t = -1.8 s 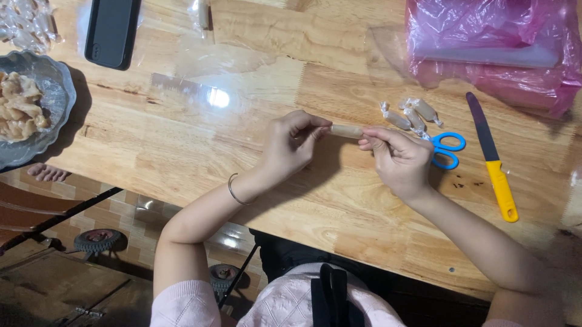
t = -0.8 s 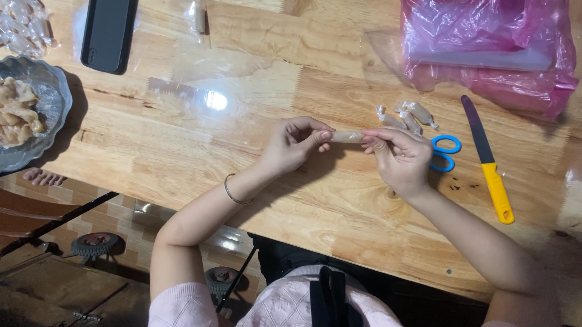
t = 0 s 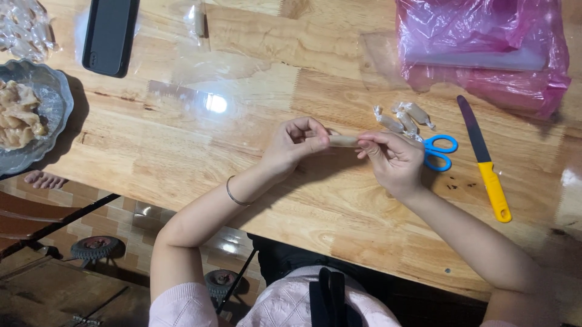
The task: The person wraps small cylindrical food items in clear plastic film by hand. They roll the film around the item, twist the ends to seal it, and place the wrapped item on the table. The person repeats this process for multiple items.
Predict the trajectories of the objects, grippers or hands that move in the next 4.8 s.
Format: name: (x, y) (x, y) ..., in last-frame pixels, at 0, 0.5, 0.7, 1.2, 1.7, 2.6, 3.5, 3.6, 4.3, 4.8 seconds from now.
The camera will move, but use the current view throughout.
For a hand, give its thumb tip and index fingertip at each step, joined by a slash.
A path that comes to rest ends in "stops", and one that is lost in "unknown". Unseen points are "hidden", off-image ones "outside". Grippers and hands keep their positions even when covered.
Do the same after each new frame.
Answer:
cylindrical food piece in clear plastic film: (343, 141) (346, 148) (346, 151) (334, 153) (334, 153) (339, 149) (335, 151) (336, 149) stops
left hand: (326, 131)/(328, 130) (336, 142)/(334, 137) (338, 144)/(336, 138) (351, 161)/(347, 150) (349, 159)/(346, 151) (335, 145)/(331, 139) (344, 157)/(341, 147) (343, 155)/(339, 146) (335, 149)/(338, 145) (329, 156)/(334, 151)
right hand: (363, 138)/(361, 139) (365, 147)/(356, 142) (349, 154)/(352, 142) (351, 143)/(353, 147) (352, 144)/(351, 148) (356, 159)/(360, 134) (356, 144)/(353, 146) (356, 146)/(353, 144) (355, 143)/(353, 145) (357, 149)/(356, 144)

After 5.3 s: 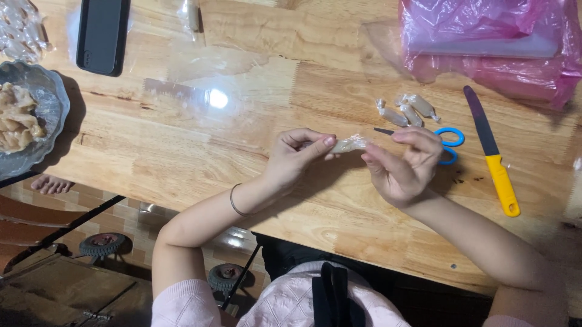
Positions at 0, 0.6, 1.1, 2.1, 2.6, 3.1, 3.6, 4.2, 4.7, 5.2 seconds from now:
left hand: (332, 138)/(331, 135) (335, 141)/(334, 138) (328, 160)/(336, 155) (344, 164)/(341, 150) (347, 162)/(344, 148) (333, 135)/(339, 130) (331, 127)/(338, 127) (338, 153)/(336, 140) (334, 132)/(333, 127) (343, 162)/(338, 126)
right hand: (367, 151)/(373, 145) (350, 144)/(352, 135) (352, 143)/(348, 144) (361, 143)/(353, 148) (348, 152)/(347, 147) (350, 152)/(344, 151) (340, 157)/(349, 142) (340, 154)/(345, 139) (345, 149)/(349, 128) (354, 139)/(355, 136)

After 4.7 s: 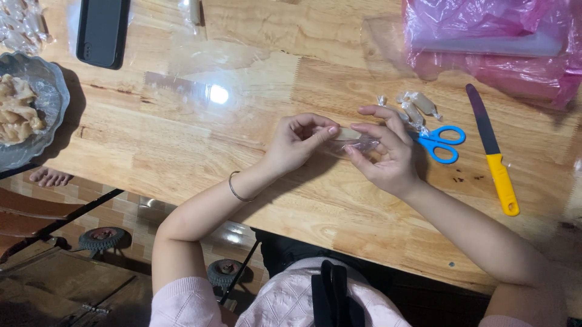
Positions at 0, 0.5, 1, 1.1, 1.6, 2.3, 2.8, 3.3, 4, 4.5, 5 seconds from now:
cylindrical food piece in clear plastic film: (346, 134) (340, 134) (353, 140) (353, 140) (357, 140) (348, 124) (342, 125) (343, 123) (345, 130) (341, 126) (337, 119)
knife with yellow handle: (493, 152) (493, 152) (493, 152) (493, 152) (493, 152) (493, 152) (493, 152) (466, 160) (438, 168) (380, 170) (372, 180)
left hand: (338, 129)/(337, 124) (347, 159)/(342, 122) (352, 169)/(352, 125) (352, 169)/(352, 127) (352, 172)/(355, 131) (325, 117)/(342, 119) (320, 113)/(337, 114) (319, 114)/(341, 108) (322, 121)/(344, 114) (313, 120)/(338, 110) (307, 116)/(331, 104)
right hand: (349, 146)/(354, 124) (358, 136)/(359, 133) (376, 121)/(375, 120) (376, 121)/(376, 120) (380, 117)/(380, 118) (372, 130)/(380, 99) (369, 130)/(385, 98) (458, 114)/(459, 88) (445, 184)/(453, 172) (382, 178)/(383, 167) (378, 182)/(373, 184)

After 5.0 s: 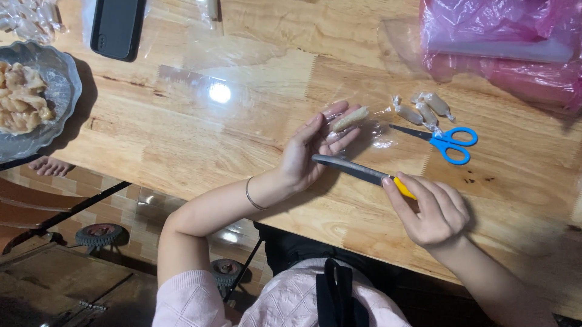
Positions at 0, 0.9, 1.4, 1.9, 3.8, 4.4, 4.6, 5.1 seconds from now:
cylindrical food piece in clear plastic film: (351, 119) (353, 122) (351, 120) (362, 139) hidden (262, 44) (276, 59) (351, 129)
knife with yellow handle: (384, 180) (437, 151) (427, 147) (432, 148) stops
left hand: (321, 115)/(345, 104) (325, 117)/(348, 107) (323, 112)/(349, 104) (338, 121)/(363, 117) (193, 54)/(178, 38) (238, 47)/(250, 28) (251, 55)/(266, 40) (332, 110)/(350, 106)
right hand: (392, 181)/(387, 184) (438, 158)/(441, 142) (430, 152)/(434, 142) (413, 137)/(413, 120) (114, 38)/(105, 43) (252, 104)/(235, 81) (302, 110)/(280, 77) (379, 123)/(372, 100)

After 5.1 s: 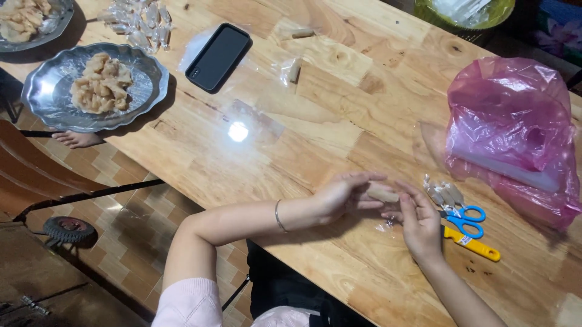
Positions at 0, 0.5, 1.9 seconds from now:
cylindrical food piece in clear plastic film: (383, 194) (382, 202) (356, 181)
left hand: (371, 175)/(385, 176) (371, 183)/(386, 186) (352, 156)/(370, 159)
right hand: (409, 196)/(405, 177) (412, 204)/(396, 201) (266, 16)/(250, 28)

